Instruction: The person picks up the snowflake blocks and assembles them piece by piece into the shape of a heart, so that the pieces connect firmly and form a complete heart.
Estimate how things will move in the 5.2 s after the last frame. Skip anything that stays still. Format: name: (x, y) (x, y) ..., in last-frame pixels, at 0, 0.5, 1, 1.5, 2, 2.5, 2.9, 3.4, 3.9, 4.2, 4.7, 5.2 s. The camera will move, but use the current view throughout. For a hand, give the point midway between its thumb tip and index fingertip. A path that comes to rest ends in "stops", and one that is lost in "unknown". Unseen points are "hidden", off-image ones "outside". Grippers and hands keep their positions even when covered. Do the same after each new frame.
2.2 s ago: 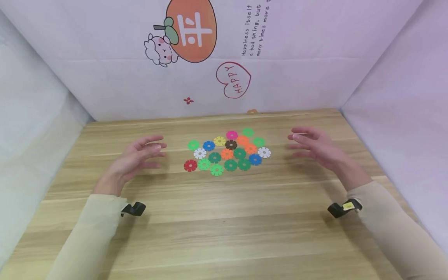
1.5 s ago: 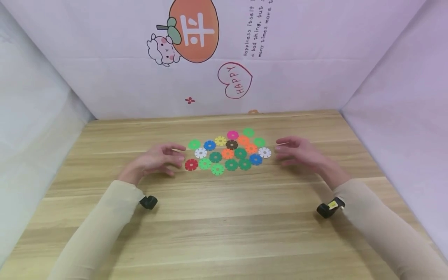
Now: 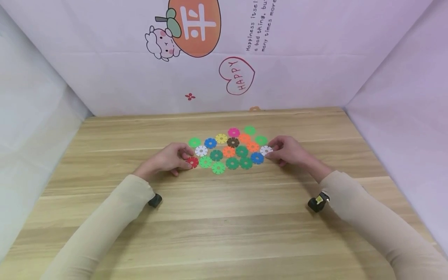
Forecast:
red snowflake block: (193, 163) (192, 163) (192, 164) (189, 161) (198, 145) (214, 141) (221, 139) (224, 140) (224, 140) (225, 140) (226, 141) (228, 143)
white snowflake block: (266, 151) (267, 150) (268, 150) (270, 150) (268, 143) (256, 142) (242, 145) (238, 145) stops
left hand: (197, 161) (197, 162) (196, 163) (192, 161) (200, 146) (215, 141) (221, 139) (224, 142) (225, 142) (226, 141) (228, 142) (231, 146)
right hand: (272, 151) (273, 150) (275, 148) (279, 147) (277, 142) (265, 142) (251, 143) (247, 144) (245, 144) (244, 144) (246, 147) (245, 149)

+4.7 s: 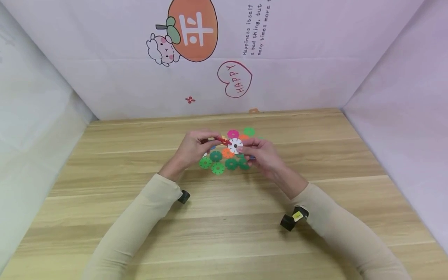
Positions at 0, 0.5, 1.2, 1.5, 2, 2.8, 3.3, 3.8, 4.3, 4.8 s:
red snowflake block: (224, 141) (226, 143) (225, 140) (227, 136) (224, 133) (210, 131) (203, 131) (205, 131) (207, 131) (212, 131)
white snowflake block: (235, 145) (234, 147) (234, 146) (236, 142) (232, 140) (215, 140) (209, 140) (211, 140) (214, 140) (219, 141)
blue snowflake block: (255, 159) (255, 159) (255, 159) (255, 159) (255, 159) (255, 159) (254, 158) (255, 159) (254, 157) (252, 146)
left hand: (226, 142) (229, 146) (227, 141) (224, 138) (233, 146) (216, 142) (210, 142) (212, 143) (214, 142) (219, 143)
right hand: (243, 147) (243, 149) (243, 148) (245, 144) (239, 143) (262, 142) (263, 158) (264, 160) (263, 156) (261, 147)

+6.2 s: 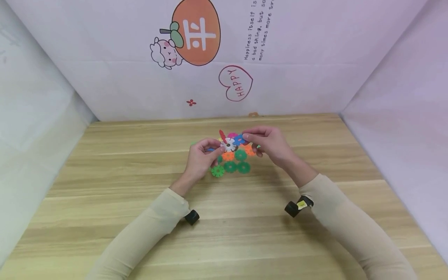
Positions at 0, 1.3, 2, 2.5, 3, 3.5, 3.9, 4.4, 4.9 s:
blue snowflake block: (239, 140) (235, 142) (234, 142) (235, 143) (239, 144) (238, 146) (237, 148) stops
right hand: (247, 136) (241, 138) (241, 139) (242, 140) (247, 144) (246, 147) (246, 149) stops

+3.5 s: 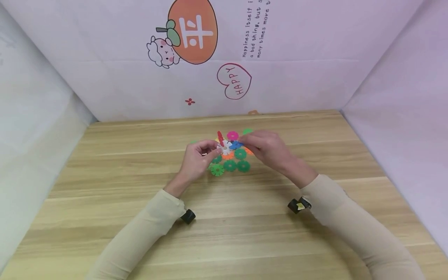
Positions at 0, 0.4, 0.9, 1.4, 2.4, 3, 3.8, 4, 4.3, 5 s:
red snowflake block: (221, 138) (221, 140) (220, 141) (221, 141) (220, 140) (212, 138) (209, 139) (209, 139) (209, 140) (213, 140)
blue snowflake block: (236, 145) (236, 147) (236, 148) (236, 149) (234, 147) (227, 139) (224, 139) (224, 139) (225, 140) (228, 141)
orange snowflake block: (250, 149) (250, 149) (250, 149) (250, 149) (250, 149) (250, 149) (251, 149) (251, 149) (252, 151) (248, 137)
right hand: (244, 146) (245, 148) (243, 149) (245, 149) (243, 149) (250, 142) (255, 149) (255, 151) (257, 150) (255, 134)

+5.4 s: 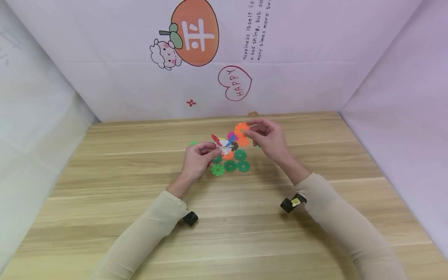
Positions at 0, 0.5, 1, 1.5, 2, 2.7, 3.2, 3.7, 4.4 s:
red snowflake block: (216, 139) (216, 139) (216, 140) (214, 139) (214, 140) (219, 142) (222, 154) (219, 160) (209, 159)
white snowflake block: (224, 146) (224, 146) (224, 146) (223, 147) (223, 147) (228, 148) (232, 157) (230, 160) (220, 159)
blue snowflake block: (231, 141) (231, 141) (231, 141) (230, 142) (229, 142) (233, 141) (234, 147) (231, 152) (220, 150)
orange snowflake block: (242, 131) (239, 131) (238, 131) (237, 132) (236, 134) (238, 133) (235, 138) (232, 142) (220, 140)
left hand: (225, 149) (226, 149) (226, 149) (223, 150) (224, 150) (224, 153) (220, 138) (233, 144) (221, 141)
right hand: (251, 128) (248, 130) (246, 131) (245, 132) (244, 134) (247, 132) (242, 135) (239, 139) (264, 139)

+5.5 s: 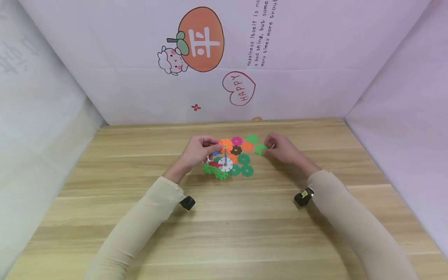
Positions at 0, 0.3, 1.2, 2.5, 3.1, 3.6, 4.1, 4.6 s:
light green snowflake block: (260, 149) (260, 151) (246, 148) (241, 151) (242, 150) (234, 146) (229, 146) (229, 147)
right hand: (268, 149) (267, 151) (253, 153) (249, 156) (249, 153) (263, 143) (261, 136) (261, 139)

